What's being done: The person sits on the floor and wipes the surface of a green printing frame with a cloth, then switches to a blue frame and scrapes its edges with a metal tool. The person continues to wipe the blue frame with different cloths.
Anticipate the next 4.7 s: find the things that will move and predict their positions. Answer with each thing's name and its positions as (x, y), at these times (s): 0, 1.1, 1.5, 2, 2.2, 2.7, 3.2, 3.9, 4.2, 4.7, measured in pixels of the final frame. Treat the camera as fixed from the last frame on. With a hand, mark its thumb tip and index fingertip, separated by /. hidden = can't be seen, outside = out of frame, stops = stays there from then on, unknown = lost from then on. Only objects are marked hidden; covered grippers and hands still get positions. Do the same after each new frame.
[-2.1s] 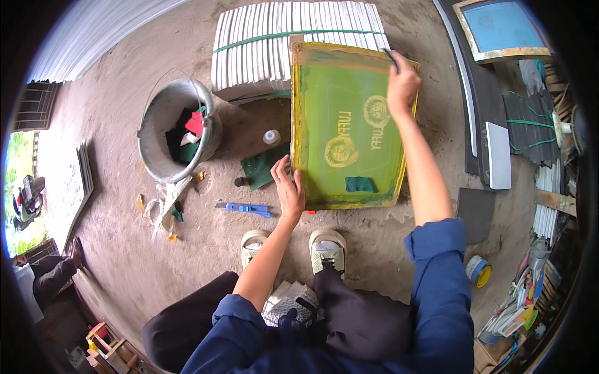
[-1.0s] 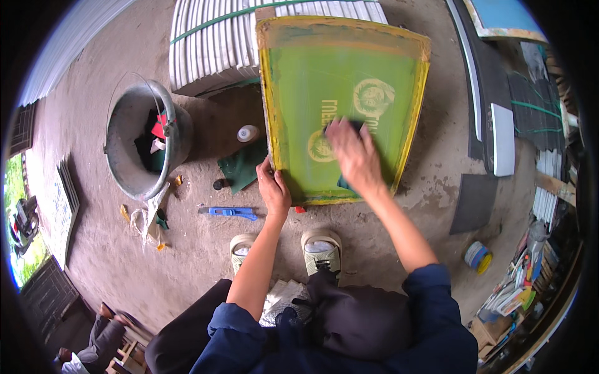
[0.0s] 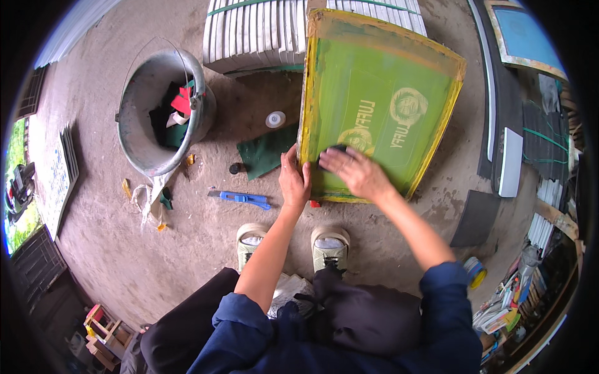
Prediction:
green printing frame with yellow border: (376, 110) (363, 118) (361, 114) (358, 113) (360, 112) (357, 111) (359, 112) (365, 115) (365, 114) (362, 107)
black cloth: (335, 154) (382, 149) (376, 173) (393, 177) (423, 128) (406, 166) (356, 172) (382, 152) (377, 151) (419, 194)
left hand: (306, 162)/(292, 145) (314, 167)/(295, 140) (313, 163)/(294, 137) (310, 163)/(293, 138) (311, 162)/(302, 138) (309, 165)/(301, 140) (311, 165)/(299, 139) (313, 168)/(304, 142) (314, 164)/(303, 138) (320, 156)/(307, 127)
right hand: (343, 165)/(324, 150) (366, 172)/(366, 151) (377, 180)/(369, 163) (381, 180)/(385, 161) (403, 138)/(407, 117) (387, 172)/(401, 152) (357, 181)/(349, 164) (377, 167)/(364, 152) (368, 167)/(366, 147) (419, 178)/(413, 174)

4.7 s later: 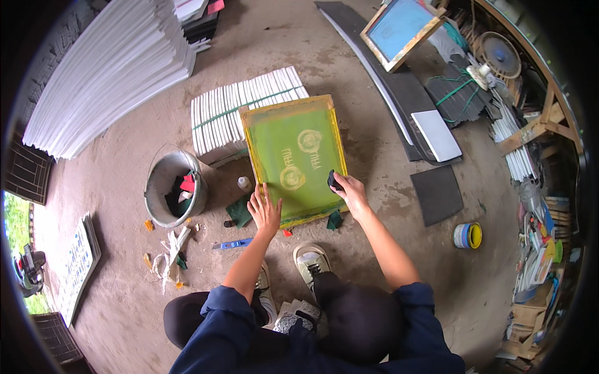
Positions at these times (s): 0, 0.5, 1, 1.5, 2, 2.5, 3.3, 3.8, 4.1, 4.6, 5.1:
black cloth: (334, 180) (337, 181) (301, 200) (294, 233) stops
small green cloth: (334, 221) (334, 221) (334, 221) (336, 224) (339, 224) (323, 194) (322, 178) (317, 179) (305, 182) (309, 182) (331, 122)
small white plastic bottle: (244, 183) (244, 183) (244, 183) (244, 183) (244, 183) (246, 183) (309, 183) (304, 180) (250, 202) (261, 217) (258, 214)
left hand: (280, 200)/(263, 182) (322, 184)/(321, 169) (299, 201)/(297, 192) (277, 205)/(269, 191) (256, 192)/(246, 172) (249, 186)/(236, 175) (315, 190)/(305, 180) (308, 188)/(301, 179) (259, 204)/(247, 194) (268, 220)/(262, 208) (264, 185)/(247, 171)
right hand: (336, 176)/(335, 178) (328, 169)/(343, 172) (338, 199)/(342, 199) (338, 222)/(345, 220) (339, 227)/(347, 222) (332, 192)/(331, 187) (324, 176)/(322, 172) (321, 176)/(316, 172) (312, 179)/(308, 176) (316, 178)/(314, 175) (332, 127)/(330, 120)

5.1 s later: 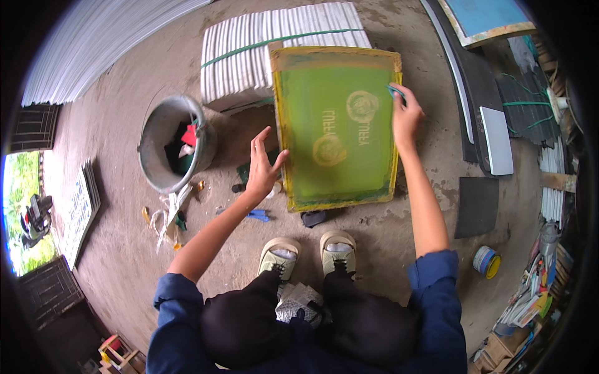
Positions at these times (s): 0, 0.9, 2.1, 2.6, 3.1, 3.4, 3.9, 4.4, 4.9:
small green cloth: (395, 92) (357, 175) (378, 129) (381, 118) (382, 88) (381, 160) (379, 173) (375, 160) (372, 143)
left hand: (288, 153)/(268, 129) (291, 141)/(282, 118) (290, 140)/(283, 118) stops
right hand: (392, 96)/(391, 86) (356, 190)/(350, 173) (374, 156)/(369, 137) (374, 152)/(374, 131) (372, 123)/(377, 101) (371, 182)/(375, 160) (372, 194)/(373, 173) (363, 181)/(367, 160) (361, 170)/(363, 149)

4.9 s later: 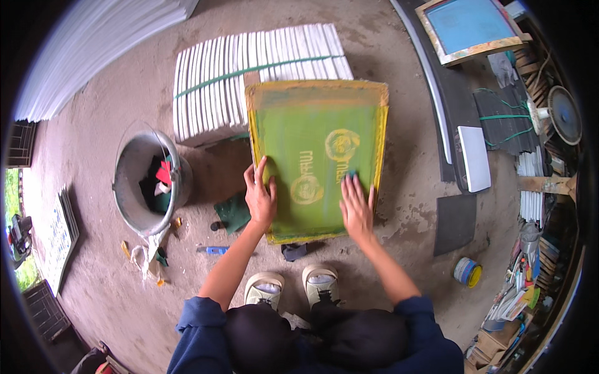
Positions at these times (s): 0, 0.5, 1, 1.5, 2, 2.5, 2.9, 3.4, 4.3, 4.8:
black cloth: (294, 252) (294, 252) (294, 252) (294, 252) (294, 252) (294, 252) (294, 252) (294, 252) (297, 248) (394, 127)
small green cloth: (351, 175) (334, 154) (333, 159) (366, 166) (373, 104) (370, 98) (354, 203) (338, 202) hidden hidden
left hand: (271, 179)/(263, 157) (272, 178)/(264, 156) (285, 181)/(263, 156) (285, 180)/(263, 155) (284, 181)/(262, 157) (284, 181)/(263, 156) (284, 179)/(265, 153) (320, 211)/(320, 181) (256, 240)/(252, 227) (290, 188)/(276, 160)
right hand: (340, 202)/(342, 181) (330, 186)/(327, 165) (326, 192)/(323, 171) (346, 195)/(351, 175) (361, 139)/(362, 118) (364, 133)/(361, 111) (360, 218)/(355, 207) (344, 197)/(347, 190) (305, 242)/(304, 236) (391, 123)/(395, 117)

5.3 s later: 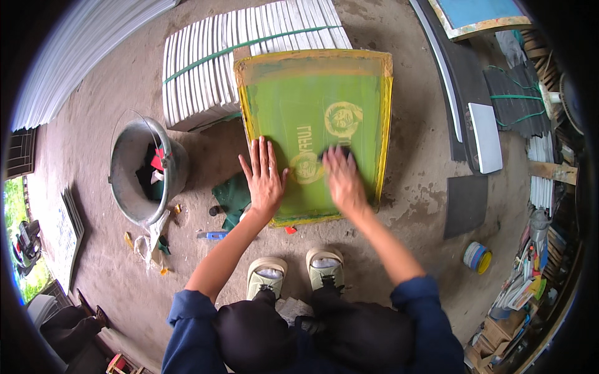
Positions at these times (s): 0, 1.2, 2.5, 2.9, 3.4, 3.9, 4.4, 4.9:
green printing frame with yellow border: (316, 138) (314, 137) (317, 140) (316, 139) (317, 136) (319, 135) (393, 143) (354, 177)
black cloth: (337, 152) (326, 189) (374, 104) (371, 125) (335, 168) (292, 183) (399, 55) (383, 100)
left hand: (287, 170)/(266, 143) (292, 202)/(273, 145) (292, 204)/(286, 146) (291, 202)/(283, 146) (271, 165)/(267, 141) (249, 124)/(257, 124) (301, 126)/(300, 108) (242, 80)/(246, 68)
right hand: (328, 173)/(326, 152) (318, 209)/(315, 185) (349, 135)/(361, 108) (354, 150)/(368, 125) (330, 193)/(327, 171) (299, 202)/(283, 187) (407, 87)/(424, 46) (414, 154)/(407, 126)

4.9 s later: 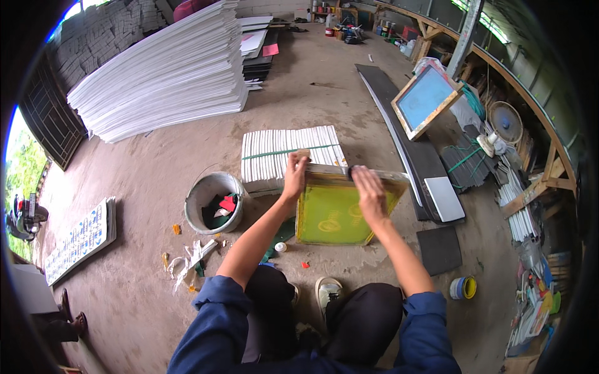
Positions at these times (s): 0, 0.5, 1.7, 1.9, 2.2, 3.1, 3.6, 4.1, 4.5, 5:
green printing frame with yellow border: (344, 206) (348, 211) (346, 206) (342, 197) (339, 183) (491, 56) (524, 64) (491, 88) (478, 103) (477, 113)
black cloth: (355, 172) (352, 174) (295, 257) (295, 257) (295, 257) (295, 257) hidden hidden hidden hidden
left hand: (306, 157)/(306, 155) (300, 163)/(298, 161) (300, 161)/(300, 159) (295, 158)/(297, 154) (293, 151)/(296, 148) (395, 11)/(400, 36) (464, 3)/(464, 20) (435, 53)/(435, 64) (449, 87)/(445, 89) (453, 101)/(448, 105)
right hand: (366, 185)/(358, 171) (366, 182)/(350, 169) (353, 179)/(356, 171) (356, 158)/(362, 158) (352, 147)/(360, 155) (507, 57)/(506, 51) (538, 61)/(541, 74) (501, 87)/(510, 102) (487, 106)/(494, 117) (479, 113)/(484, 122)

